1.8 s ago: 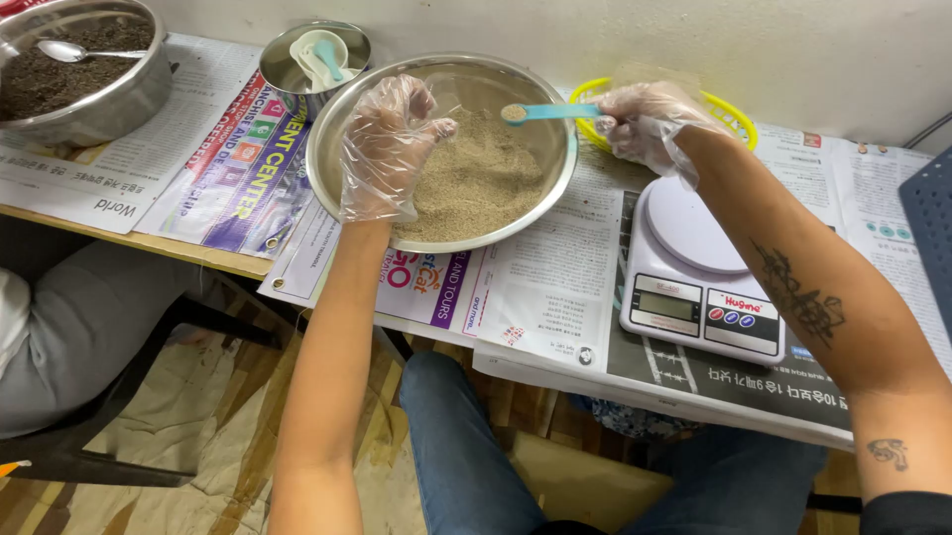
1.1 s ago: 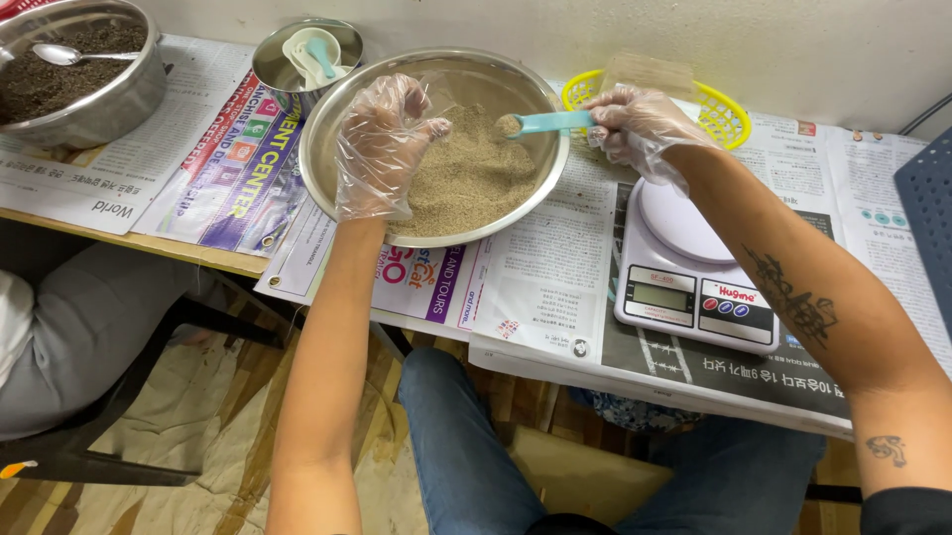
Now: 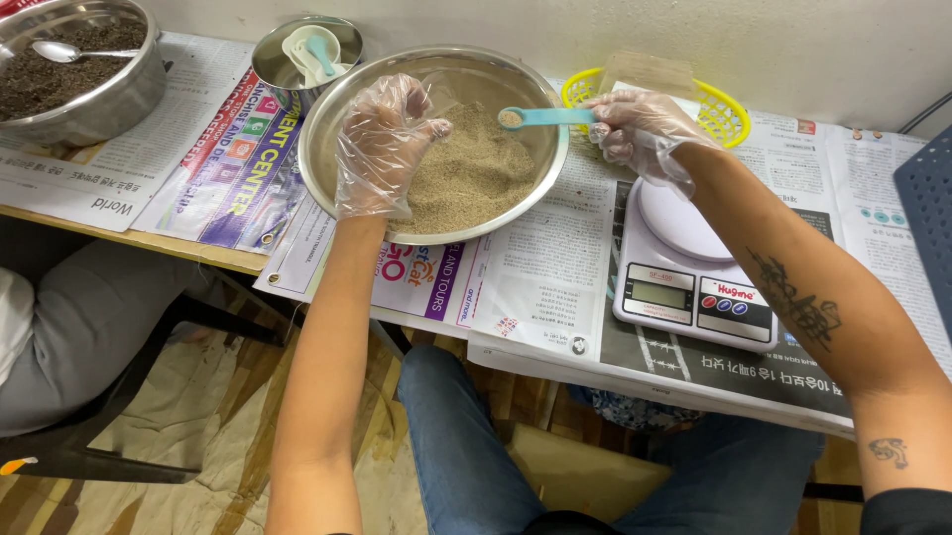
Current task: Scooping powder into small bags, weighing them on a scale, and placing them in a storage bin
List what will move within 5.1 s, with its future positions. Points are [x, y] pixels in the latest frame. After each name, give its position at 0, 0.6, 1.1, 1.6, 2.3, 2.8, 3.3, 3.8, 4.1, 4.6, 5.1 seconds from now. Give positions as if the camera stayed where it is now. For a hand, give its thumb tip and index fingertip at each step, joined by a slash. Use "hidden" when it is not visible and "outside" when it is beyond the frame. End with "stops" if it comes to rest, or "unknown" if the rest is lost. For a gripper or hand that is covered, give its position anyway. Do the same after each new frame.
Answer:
teal measuring spoon: [547, 116] [533, 129] [523, 138] [537, 116] [543, 126] [545, 126] [550, 98] [507, 67] [468, 72] [469, 66] [505, 130]
small clear bag with powder: [437, 95] [439, 97] [441, 99] [440, 97] [441, 99] [442, 98] [443, 102] [441, 100] [438, 88] [431, 86] [393, 70]
left hand: [448, 128]/[427, 116] [451, 125]/[426, 124] [452, 128]/[426, 127] [455, 127]/[425, 124] [453, 127]/[422, 131] [456, 131]/[416, 129] [455, 134]/[428, 121] [462, 130]/[424, 118] [461, 127]/[435, 112] [457, 104]/[453, 101] [387, 56]/[436, 57]
right hand: [595, 115]/[591, 111] [563, 97]/[548, 106] [548, 119]/[547, 119] [585, 108]/[573, 107] [590, 120]/[582, 113] [589, 122]/[577, 118] [597, 96]/[583, 94] [555, 53]/[542, 51] [501, 46]/[488, 53] [496, 31]/[491, 38] [553, 86]/[564, 107]

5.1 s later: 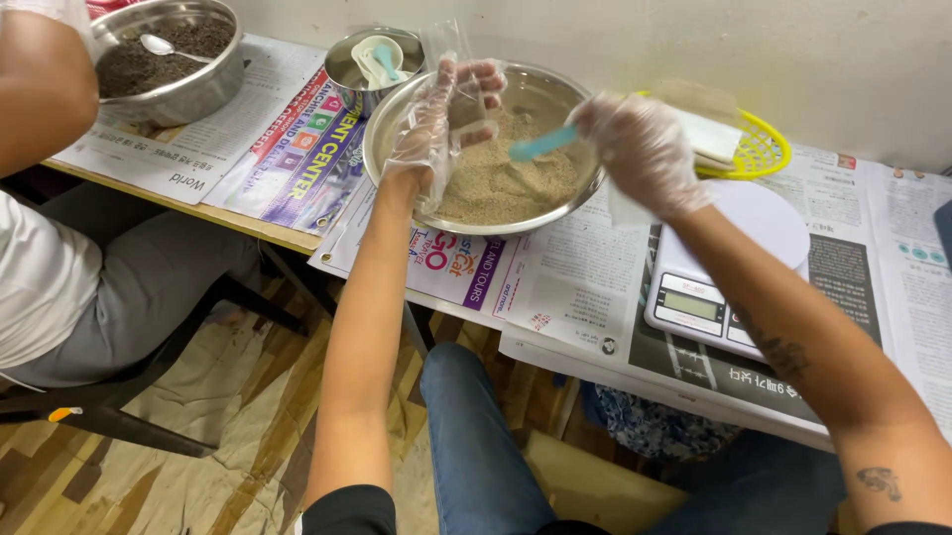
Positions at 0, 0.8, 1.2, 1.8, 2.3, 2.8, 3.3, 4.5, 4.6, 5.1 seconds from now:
teal measuring spoon: [546, 143] [543, 184] stops
small clear bag with powder: [454, 77] [727, 69] [820, 138] [778, 155] [782, 165] [762, 197] [751, 204] [749, 205] [748, 202] [747, 195]
left hand: [451, 64]/[492, 69] [732, 90]/[711, 38] [803, 155]/[799, 143] [775, 173]/[771, 161] [770, 164]/[763, 146] [754, 199]/[753, 181] [744, 198]/[744, 189] [741, 197]/[739, 191] [739, 196]/[736, 193] [737, 184]/[737, 183]
right hand: [598, 102]/[606, 123] [737, 89]/[730, 85] [818, 153]/[824, 144] [788, 154]/[794, 154] [790, 168]/[797, 163] [777, 195]/[786, 187] [798, 221]/[803, 216] [829, 250]/[846, 242] [883, 189]/[887, 170] [848, 165]/[854, 182]

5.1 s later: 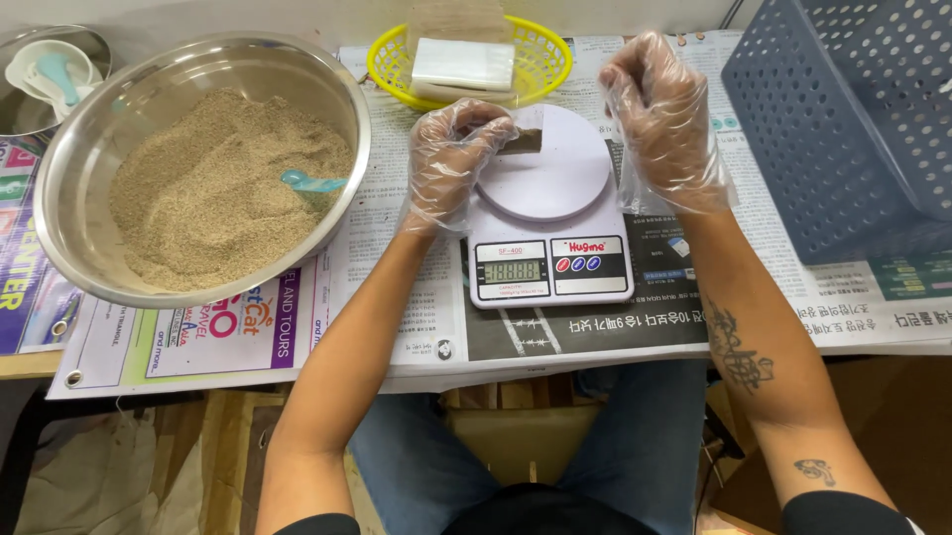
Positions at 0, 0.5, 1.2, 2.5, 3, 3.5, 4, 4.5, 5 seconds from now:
small clear bag with powder: [521, 131] [524, 127] [543, 155] [529, 146] stops
left hand: [507, 121]/[507, 119] [511, 117]/[511, 115] [477, 95]/[485, 108] [672, 91]/[678, 91] [486, 51]/[490, 57] [479, 90]/[461, 115] [469, 107]/[465, 106] [480, 115]/[473, 120] [486, 112]/[480, 121]
right hand: [604, 64]/[614, 84] [574, 94]/[566, 98] [561, 147]/[560, 138] [750, 3]/outside outside/[691, 11] [619, 64]/[605, 55] [595, 84]/[610, 110] [588, 102]/[587, 104] [583, 106]/[582, 111]

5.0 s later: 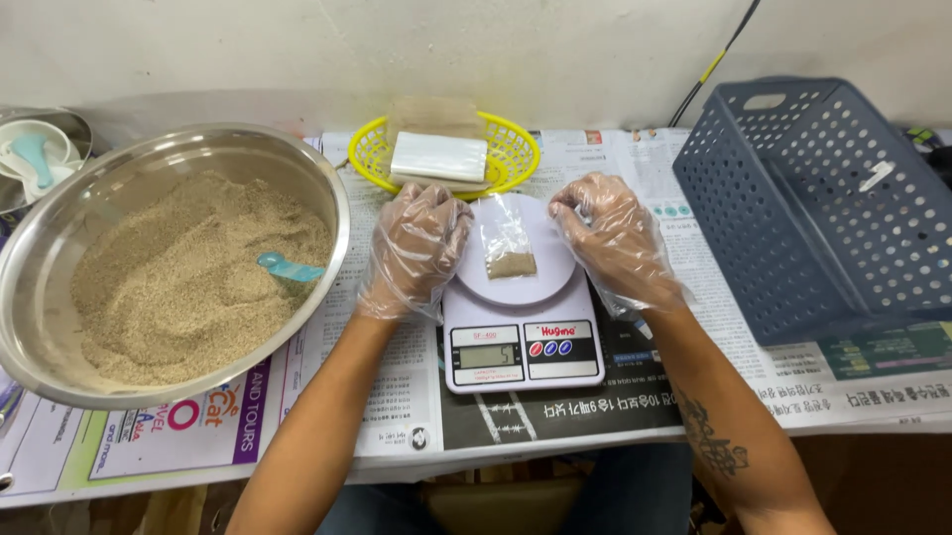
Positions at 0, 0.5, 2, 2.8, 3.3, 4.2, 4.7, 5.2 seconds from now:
small clear bag with powder: [506, 238] [506, 238] [506, 238] [516, 227] [512, 240] [515, 231] [514, 238] [526, 237]
left hand: [467, 211]/[460, 219] [464, 202]/[454, 206] [478, 215]/[462, 225] [508, 226]/[504, 216] [514, 241]/[508, 237] [510, 228]/[507, 225] [522, 240]/[518, 232] [526, 225]/[520, 219]
right hand: [557, 209]/[556, 212] [553, 212]/[560, 219] [557, 212]/[558, 190] [527, 227]/[535, 212] [512, 250]/[522, 236] [517, 232]/[525, 223] [519, 220]/[526, 212] [540, 213]/[540, 199]

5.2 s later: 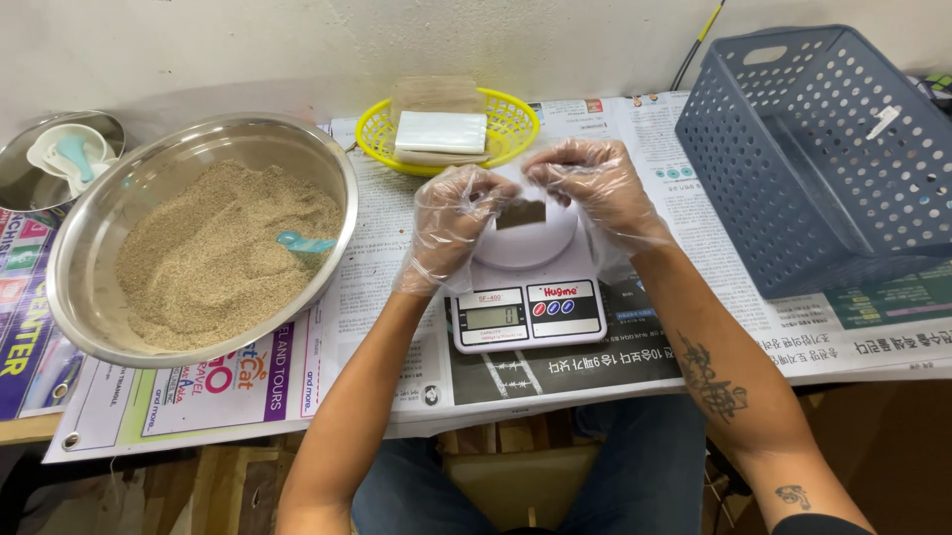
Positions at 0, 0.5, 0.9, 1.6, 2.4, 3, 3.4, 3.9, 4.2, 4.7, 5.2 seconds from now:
small clear bag with powder: [519, 198] [497, 184] [511, 188] [530, 185] [536, 177] [786, 93] [884, 43] [769, 95] [741, 112] [733, 121] [730, 126]
left hand: [517, 184]/[511, 180] [514, 189]/[508, 182] [515, 200]/[508, 186] [517, 175]/[489, 122] [532, 181]/[520, 170] [781, 91]/[764, 85] [845, 17]/[818, 31] [798, 37]/[791, 23] [776, 9]/[768, 14] [751, 50]/[749, 28] [742, 44]/[743, 37]
right hand: [529, 173]/[530, 160] [548, 167]/[552, 116] [538, 189]/[530, 145] [519, 164]/[523, 152] [538, 155]/[538, 142] [810, 67]/[815, 59] [902, 23]/[905, 27] [775, 101]/[771, 93] [738, 111]/[734, 106] [724, 113]/[722, 105] [722, 125]/[715, 113]

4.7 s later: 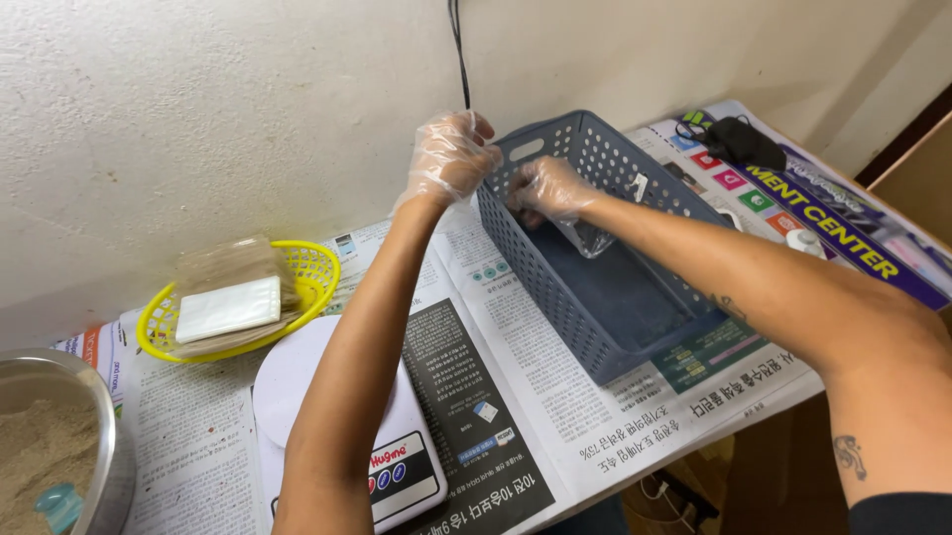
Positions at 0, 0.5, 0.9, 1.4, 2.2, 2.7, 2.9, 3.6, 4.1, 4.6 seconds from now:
small empty clear bag: hidden hidden hidden hidden hidden hidden hidden [245, 280] [265, 270] [239, 304]
left hand: [498, 156]/[492, 136] [492, 150]/[493, 142] [491, 139]/[477, 134] [431, 175]/[417, 164] [54, 406]/[62, 403] [244, 317]/[244, 271] [238, 312]/[232, 270] [235, 293]/[218, 264] [197, 270]/[199, 278] [162, 286]/[179, 271]
right hand: [509, 207]/[507, 197] [514, 215]/[505, 205] [511, 221]/[513, 205] [515, 172]/[523, 168] [245, 300]/[244, 298] [249, 326]/[249, 280] [262, 326]/[258, 278] [260, 289]/[234, 257] [260, 250]/[256, 249] [247, 294]/[263, 283]

